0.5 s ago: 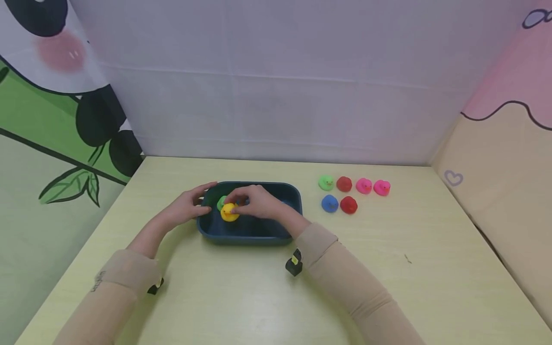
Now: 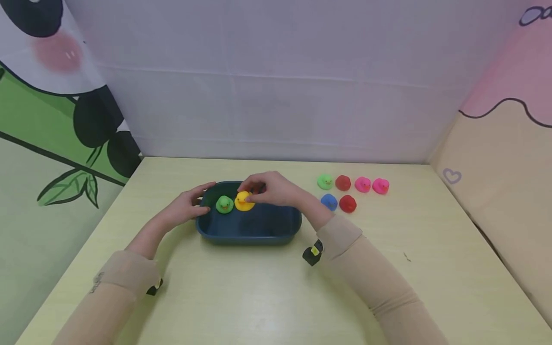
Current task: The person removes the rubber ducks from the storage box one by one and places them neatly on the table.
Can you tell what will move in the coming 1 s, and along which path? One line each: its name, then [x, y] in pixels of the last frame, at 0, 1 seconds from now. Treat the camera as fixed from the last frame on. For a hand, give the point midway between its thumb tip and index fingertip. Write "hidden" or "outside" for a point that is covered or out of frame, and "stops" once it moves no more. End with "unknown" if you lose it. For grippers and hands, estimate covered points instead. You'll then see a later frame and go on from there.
yellow rubber duck: [244, 201] [299, 178]
right hand: [236, 197] [293, 174]

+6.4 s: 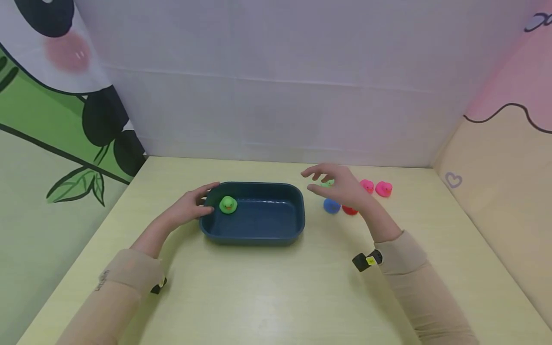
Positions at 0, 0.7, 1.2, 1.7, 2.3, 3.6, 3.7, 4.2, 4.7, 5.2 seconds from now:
green rubber duck: [228, 204] [228, 204] [228, 204] [228, 204] [227, 204] [231, 212] [232, 212] [242, 205] [258, 205] [277, 204]
right hand: [298, 181] [258, 187] [237, 191] [227, 199] [221, 201] [225, 208] [225, 208] [236, 203] [253, 202] [271, 201]

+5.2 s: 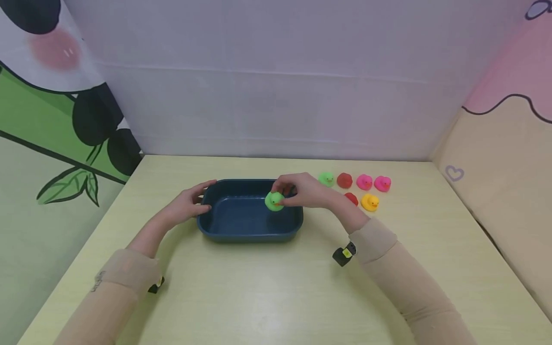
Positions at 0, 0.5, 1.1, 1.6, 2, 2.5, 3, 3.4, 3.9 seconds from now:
green rubber duck: [274, 201] [290, 197] [317, 192] [349, 190] [373, 192] [393, 193] [395, 198] [391, 202] [390, 203]
right hand: [269, 199] [286, 195] [313, 191] [346, 190] [370, 192] [390, 195] [390, 198] stops

